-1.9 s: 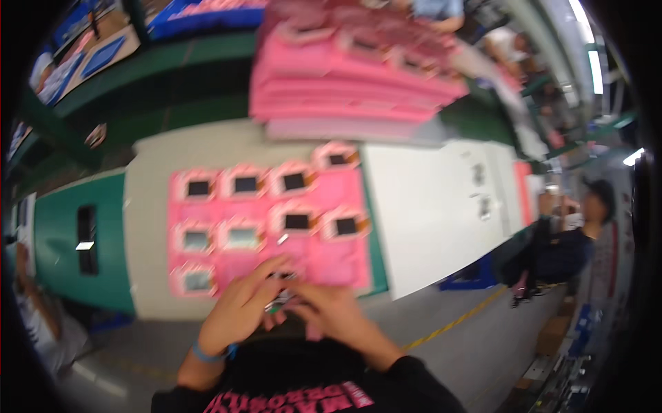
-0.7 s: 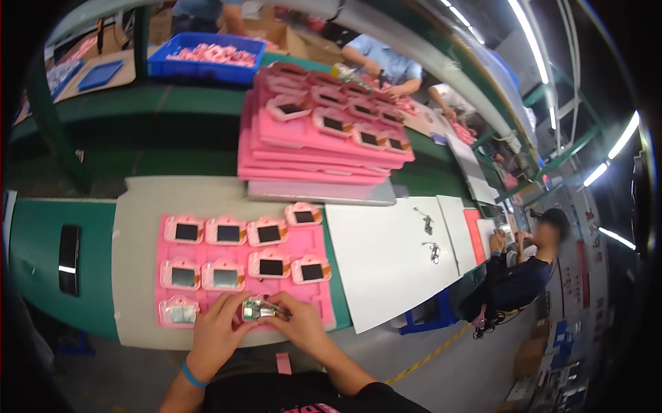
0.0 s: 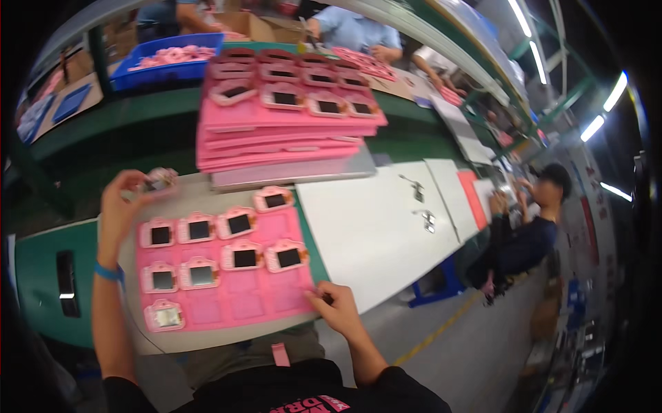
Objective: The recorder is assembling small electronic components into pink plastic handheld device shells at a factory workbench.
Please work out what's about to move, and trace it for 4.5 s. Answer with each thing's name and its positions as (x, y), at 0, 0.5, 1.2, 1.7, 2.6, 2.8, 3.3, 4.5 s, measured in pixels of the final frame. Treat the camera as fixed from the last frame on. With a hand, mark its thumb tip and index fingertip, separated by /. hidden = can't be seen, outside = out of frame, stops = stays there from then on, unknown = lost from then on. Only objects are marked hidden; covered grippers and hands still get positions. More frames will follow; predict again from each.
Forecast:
metal tweezers: (323, 296) hidden hidden hidden (263, 350) (254, 350) (252, 351) (241, 345)
pink shell with screen: (160, 184) (82, 185) stops
green circuit board: (159, 181) (82, 185) stops
pink shell with screen: (164, 316) (164, 316) (164, 316) (190, 323) (231, 320) (229, 321) (229, 321) (229, 327)
green circuit board: (428, 221) (436, 229) (183, 341) (167, 361) (223, 311) (217, 313) (216, 311) (218, 331)
left hand: (151, 207)/(146, 184) (141, 204)/(143, 184) (204, 343)/(211, 331) (176, 360)/(186, 364) (232, 321)/(226, 312) (225, 322)/(219, 310) (225, 323)/(219, 311) (224, 339)/(225, 335)
right hand: (314, 297)/(316, 302) (433, 234)/(438, 236) (245, 352)/(241, 327) (221, 341)/(211, 330) (260, 346)/(254, 351) (246, 346)/(244, 351) (243, 344)/(243, 352) (251, 356)/(255, 354)

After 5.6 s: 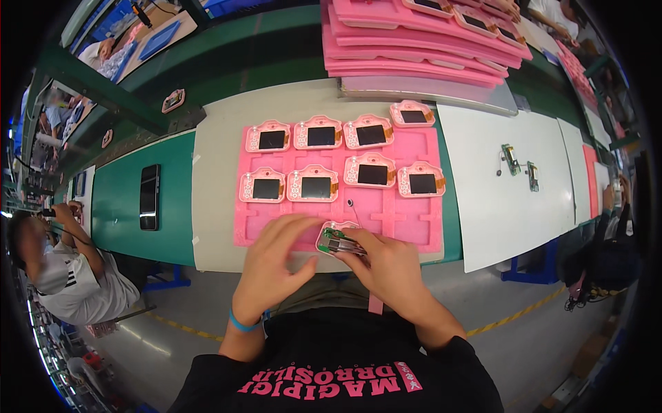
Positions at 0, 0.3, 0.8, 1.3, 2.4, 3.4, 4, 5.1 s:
metal tweezers: (346, 246) (349, 240) (397, 233) hidden (542, 194) (382, 270) (360, 263) (348, 274)
pink shell with screen: (339, 239) (332, 234) (281, 121) (211, 88) stops
green circuit board: (335, 240) (329, 234) (279, 121) (211, 88) stops
pink shell with screen: (263, 187) (263, 187) (263, 187) (263, 187) (318, 232) (318, 235) (329, 237) (328, 235)
green circuit board: (533, 177) (533, 177) (533, 177) (533, 177) (528, 187) (297, 250) (319, 229) (311, 230)
left hand: (323, 252)/(321, 216) (331, 254)/(329, 216) (260, 158)/(252, 123) (250, 173)/(251, 151) (327, 261)/(329, 248) (312, 249)/(318, 261) (334, 236)/(324, 218) (326, 238)/(321, 225)
right hand: (347, 255)/(348, 229) (344, 250)/(348, 227) (388, 235)/(397, 216) (496, 194)/(501, 181) (526, 192)/(531, 191) (379, 288)/(364, 267) (365, 269)/(351, 272) (346, 264)/(336, 273)

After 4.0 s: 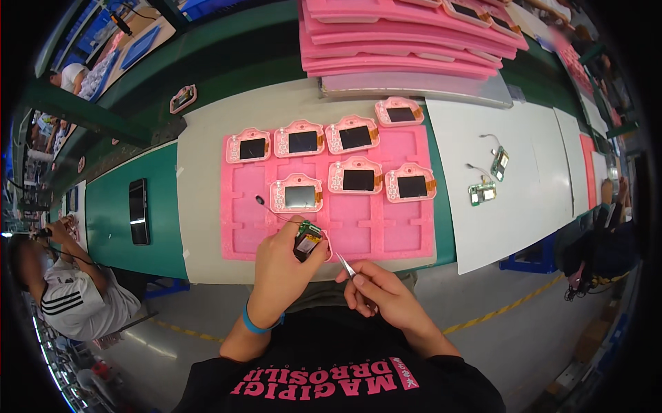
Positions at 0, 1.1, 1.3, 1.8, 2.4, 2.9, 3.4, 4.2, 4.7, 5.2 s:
metal tweezers: (350, 271) (338, 283) (338, 285) (327, 277) (325, 275) stops
green circuit board: (306, 240) (297, 242) (297, 244) (289, 255) (292, 264) (293, 264) stops
left hand: (322, 245)/(311, 227) (314, 248)/(308, 234) (312, 251)/(306, 236) (303, 265)/(303, 244) (300, 277)/(308, 264) (302, 276)/(307, 259) (303, 277)/(309, 260) (307, 273)/(312, 257) (306, 274)/(310, 262) (306, 274)/(311, 256)
right hand: (355, 277)/(341, 280) (335, 273)/(325, 282) (334, 276)/(325, 285) (331, 284)/(325, 291) (333, 287)/(330, 290) (329, 288)/(327, 290) (330, 287)/(333, 283) (332, 284)/(336, 285) (330, 288)/(334, 289) (331, 286)/(334, 282)

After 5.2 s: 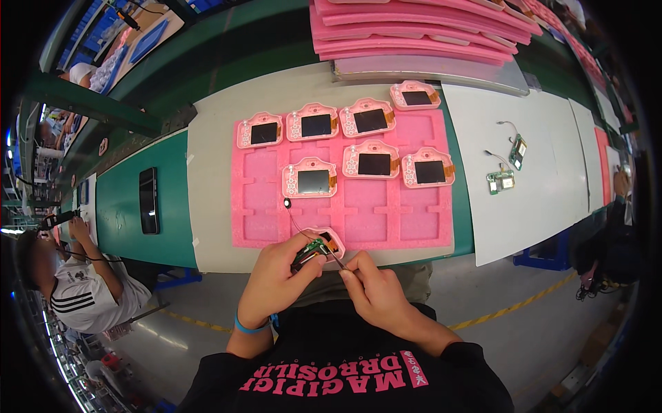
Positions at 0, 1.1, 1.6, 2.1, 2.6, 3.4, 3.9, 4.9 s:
metal tweezers: (337, 261) (338, 263) (335, 264) (338, 266) (338, 263) (336, 250) (353, 222) hidden
pink shell with screen: (328, 243) (330, 243) (328, 244) (327, 245) (329, 243) (314, 238) (299, 249) (277, 258)
green circuit board: (310, 252) (312, 252) (310, 254) (308, 256) (310, 251) (308, 251) (300, 250) (276, 258)
left hand: (318, 263)/(324, 244) (318, 263)/(324, 244) (316, 263)/(322, 245) (317, 265)/(324, 249) (321, 259)/(324, 246) (306, 220)/(330, 207) (310, 260)/(299, 220) (312, 261)/(294, 228)
right hand: (345, 276)/(348, 272) (344, 275)/(350, 270) (346, 277)/(349, 275) (348, 275)/(351, 274) (347, 274)/(351, 274) (339, 245)/(320, 225) (350, 239)/(342, 214) (381, 226)/(383, 205)

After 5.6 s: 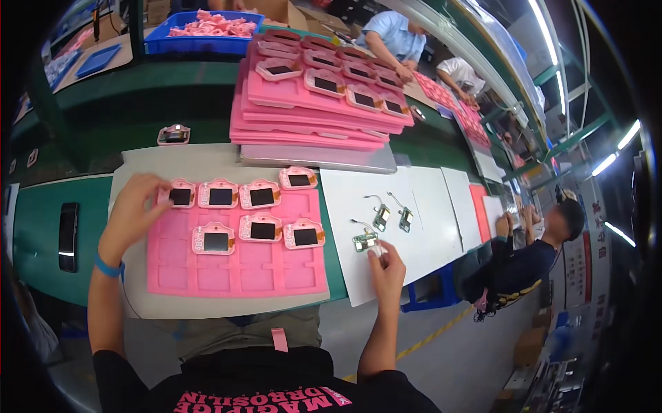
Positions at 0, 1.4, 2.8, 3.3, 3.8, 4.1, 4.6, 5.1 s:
metal tweezers: hidden hidden (274, 293) (271, 306) (262, 304) (256, 305) stops
pink shell with screen: (214, 240) (223, 275) (237, 289) (237, 287) (245, 281) stops
green circuit board: (365, 243) (291, 290) (223, 280) (226, 274) (229, 270) (229, 273) stops
left hand: (166, 207)/(167, 192) (216, 295)/(217, 285) (235, 284)/(235, 286) (238, 281)/(235, 279) (241, 279)/(235, 270) stops
right hand: (363, 253)/(368, 245) (306, 283)/(307, 276) (279, 300)/(260, 303) (276, 303)/(255, 309) (269, 312)/(260, 319) (260, 312)/(254, 320) (256, 310)/(251, 319) (257, 307)/(252, 318)

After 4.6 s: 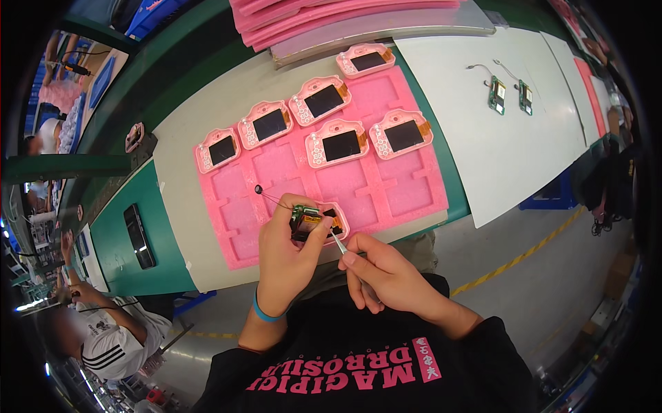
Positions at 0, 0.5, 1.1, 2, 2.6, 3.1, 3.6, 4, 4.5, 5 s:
metal tweezers: (342, 248) (345, 249) (342, 244) (348, 250) (359, 249) (357, 248) (397, 232) (356, 238) (360, 223) (365, 225)
pink shell with screen: (330, 222) (331, 222) (321, 233) (339, 236) (343, 232) (346, 234) (357, 219) (355, 211) stops
green circuit board: (305, 221) (304, 221) (291, 236) (316, 251) (321, 248) (326, 245) (334, 230) (341, 228) (345, 218) (350, 217)
left hand: (325, 225)/(316, 211) (325, 222)/(315, 211) (314, 237)/(305, 223) (327, 255)/(330, 237) (333, 252)/(335, 236) (339, 248)/(340, 235) (342, 228)/(348, 213) (326, 244)/(335, 214) (337, 235)/(333, 194) (341, 237)/(329, 200)
right hand: (347, 254)/(343, 266) (348, 250)/(344, 265) (349, 255)/(346, 264) (362, 264)/(368, 263) (367, 258)/(371, 259) (369, 260)/(374, 261) (392, 251)/(391, 239) (358, 241)/(349, 213) (367, 226)/(354, 197) (366, 229)/(359, 201)

